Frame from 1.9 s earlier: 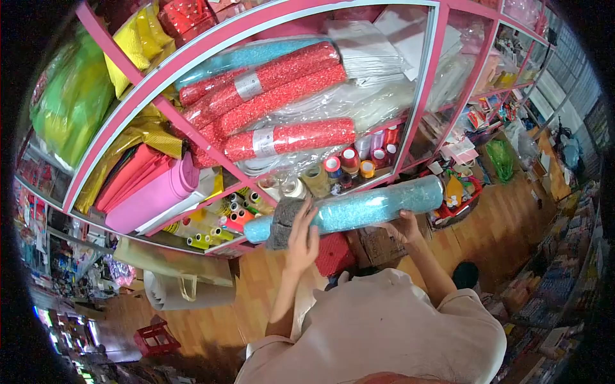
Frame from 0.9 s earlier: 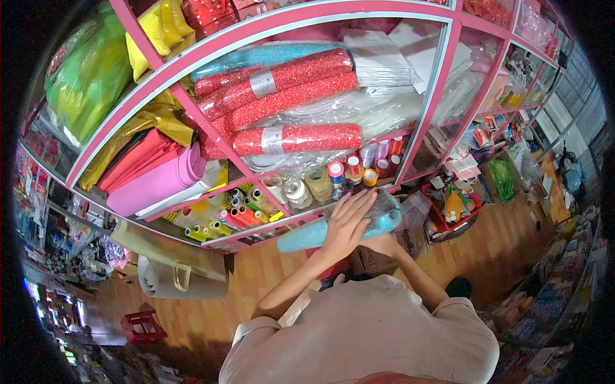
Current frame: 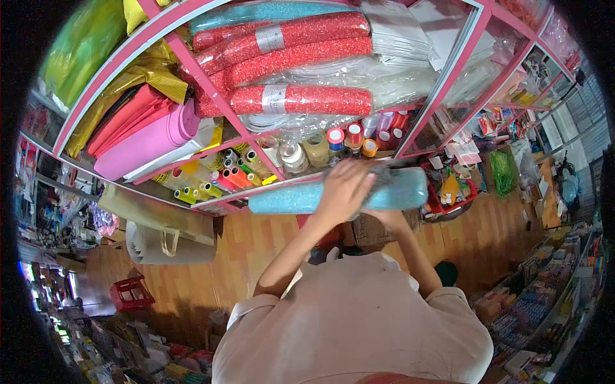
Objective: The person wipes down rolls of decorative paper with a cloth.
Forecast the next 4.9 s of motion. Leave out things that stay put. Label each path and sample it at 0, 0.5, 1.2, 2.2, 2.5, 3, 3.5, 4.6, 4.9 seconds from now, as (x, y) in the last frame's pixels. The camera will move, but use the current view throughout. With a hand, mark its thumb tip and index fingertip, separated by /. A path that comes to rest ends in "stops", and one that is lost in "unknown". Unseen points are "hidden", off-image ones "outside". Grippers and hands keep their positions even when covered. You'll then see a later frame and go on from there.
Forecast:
light blue glitter paper roll: (336, 195) (368, 205) (348, 192) (373, 183) (341, 203) (360, 193) (387, 199) (333, 213) (396, 201)
grey cloth: (367, 178) (306, 216) (316, 203) (281, 187) (342, 190) (328, 194) (303, 224) (356, 198) (309, 218)
left hand: (369, 178)/(368, 168) (317, 240)/(323, 203) (332, 211)/(331, 183) (290, 187)/(283, 170) (359, 183)/(357, 165) (339, 190)/(336, 174) (322, 231)/(322, 206) (368, 197)/(368, 173) (311, 213)/(307, 204)
right hand: (360, 210)/(366, 183) (422, 194)/(419, 175) (391, 180)/(377, 172) (417, 193)/(409, 177) (346, 220)/(343, 203) (384, 203)/(382, 181) (426, 200)/(415, 166) (346, 223)/(344, 200) (401, 220)/(402, 186)

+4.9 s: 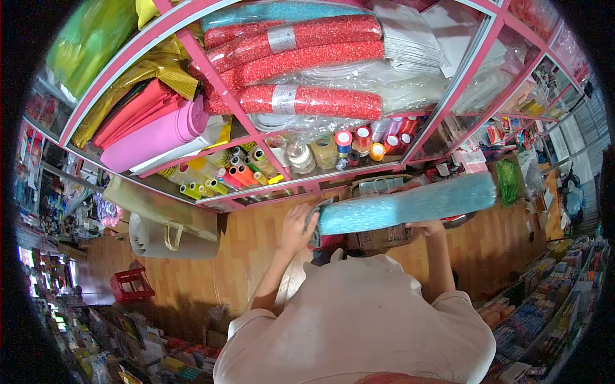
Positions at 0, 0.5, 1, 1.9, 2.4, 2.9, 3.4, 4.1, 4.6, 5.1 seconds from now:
light blue glitter paper roll: (402, 208) (389, 196) (343, 210) (461, 70) (445, 44) (450, 49) stops
grey cloth: (314, 221) (295, 227) (276, 218) (285, 220) (282, 234) (297, 235) (288, 239) (270, 268) (273, 232) (368, 203)
red glitter roll with white label: (282, 38) (282, 38) (282, 38) (282, 38) (282, 38) (282, 38) (282, 38) (283, 30) (377, 93) (371, 204)
left hand: (316, 216)/(313, 206) (272, 206)/(294, 195) (260, 194)/(270, 189) (268, 205)/(284, 201) (265, 220)/(278, 215) (282, 222)/(293, 218) (272, 226)/(286, 220) (251, 262)/(264, 252) (248, 228)/(265, 212) (392, 236)/(402, 216)
right hand: (405, 226)/(408, 193) (415, 222)/(421, 184) (441, 229)/(426, 213) (497, 131)/(488, 121) (474, 85)/(466, 81) (383, 128)/(400, 101) (339, 107)/(337, 72) (323, 33)/outside (408, 133)/(427, 109) (388, 239)/(402, 216)

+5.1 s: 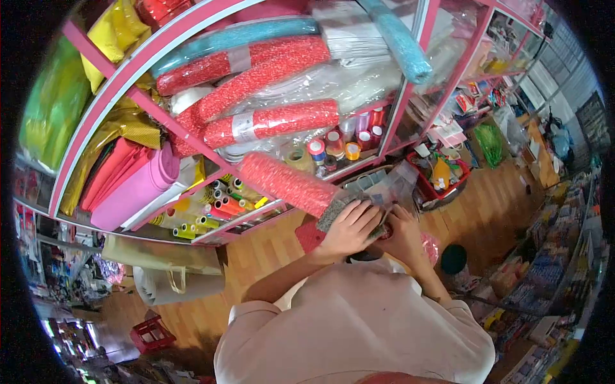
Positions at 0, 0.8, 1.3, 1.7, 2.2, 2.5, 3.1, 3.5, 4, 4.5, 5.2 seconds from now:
grey cloth: (344, 209) (265, 211) (299, 243) (262, 254) (282, 238) (260, 223) (305, 226) (305, 220) (307, 211) (294, 238) (254, 232)
red glitter roll with white label: (348, 209) (323, 216) (334, 231) (330, 212) (368, 201) (364, 199) (325, 229) (320, 225) (309, 261) (325, 236) (361, 210)
left hand: (376, 235)/(380, 214) (278, 199)/(271, 208) (320, 260)/(320, 225) (287, 268)/(274, 229) (303, 246)/(284, 214) (267, 225)/(262, 212) (349, 199)/(350, 175) (344, 212)/(339, 184) (302, 170)/(328, 181) (295, 204)/(305, 199) (281, 214)/(279, 218)
right hand: (373, 239)/(382, 213) (376, 214)/(363, 197) (376, 214)/(363, 213) (397, 183)/(432, 162) (402, 208)/(381, 182) (399, 212)/(379, 186) (327, 243)/(325, 217) (322, 242)/(320, 220) (324, 268)/(309, 244) (333, 231)/(321, 206) (355, 230)/(357, 196)

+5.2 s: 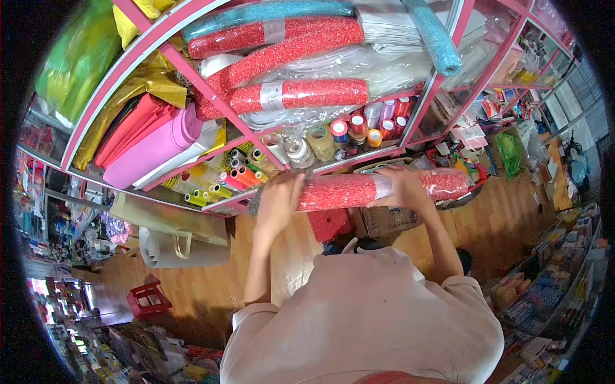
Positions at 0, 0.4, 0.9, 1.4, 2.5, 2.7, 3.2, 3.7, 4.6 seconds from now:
grey cloth: (271, 194) (288, 191) (313, 184) (345, 225) (330, 216) (328, 211) (322, 225) (313, 230) (301, 243)
red glitter roll with white label: (380, 187) (363, 188) (364, 210) (360, 205) (427, 66) (434, 18) (399, 6) stops
left hand: (301, 179)/(298, 184) (333, 185)/(334, 174) (359, 202)/(365, 182) (314, 194)/(317, 181) (305, 196)/(322, 193) (304, 192)/(323, 194) (297, 211)/(313, 209) (290, 220)/(305, 214) (278, 239)/(294, 232)
right hand: (372, 207)/(377, 174) (354, 204)/(365, 177) (358, 207)/(361, 196) (365, 193)/(360, 195) (486, 179)/(499, 150) (473, 106)/(490, 83) (404, 51)/(410, 29) (399, 66)/(410, 38) (273, 101)/(264, 74)

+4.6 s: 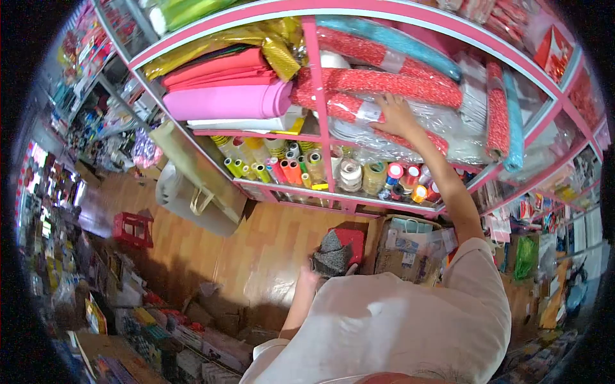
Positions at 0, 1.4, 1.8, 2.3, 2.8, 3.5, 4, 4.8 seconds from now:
grey cloth: (331, 255) (317, 243) (308, 238) (300, 240) (322, 210) (341, 207) (396, 198) (362, 200)
long red glitter roll: (382, 83) (403, 51) (426, 36) (436, 42) stops
red glitter roll with white label: (368, 112) (368, 112) (368, 112) (368, 112) (369, 118) (417, 150) (390, 205) (380, 223)
left hand: (312, 242)/(329, 243) (304, 236)/(311, 230) (296, 231)/(304, 228) (285, 240)/(292, 234) (299, 199)/(319, 198) (327, 199)/(339, 196) (426, 224)/(424, 209) (397, 205)/(379, 210)
right hand: (373, 122)/(375, 95) (411, 65)/(415, 43) (424, 33)/(429, 21) (392, 31)/(397, 21) (414, 148)/(416, 119) (455, 191)/(468, 167) (432, 256)/(445, 229) (436, 250)/(439, 226)

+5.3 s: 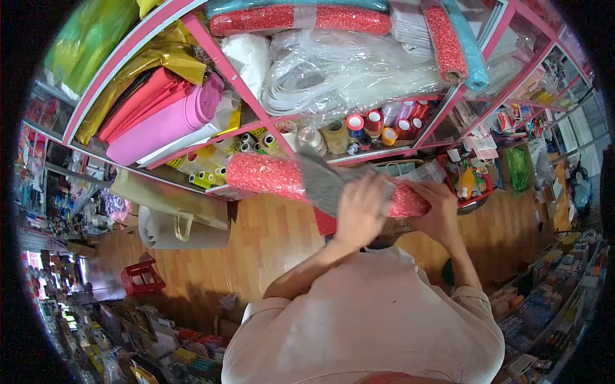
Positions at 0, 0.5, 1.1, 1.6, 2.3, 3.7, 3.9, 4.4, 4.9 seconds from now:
grey cloth: (332, 184) (259, 158) (248, 130) (319, 164) (334, 174) (238, 189) (312, 201) (246, 178) (308, 155)
red glitter roll with white label: (341, 189) (357, 195) (369, 182) (333, 132) (372, 188) (338, 201) (334, 182) (342, 198) (335, 205)
left hand: (389, 206)/(382, 185) (283, 158)/(274, 142) (267, 138)/(257, 115) (321, 177)/(328, 157) (385, 206)/(378, 166) (227, 176)/(237, 155) (278, 174)/(294, 155) (230, 175)/(246, 153) (256, 167)/(255, 153)
right hand: (409, 215)/(411, 182) (420, 234)/(420, 218) (448, 212)/(430, 213) (405, 183)/(387, 191) (427, 175)/(414, 172) (380, 238)/(368, 194) (369, 225)/(369, 177) (381, 231)/(373, 199) (395, 222)/(374, 224)

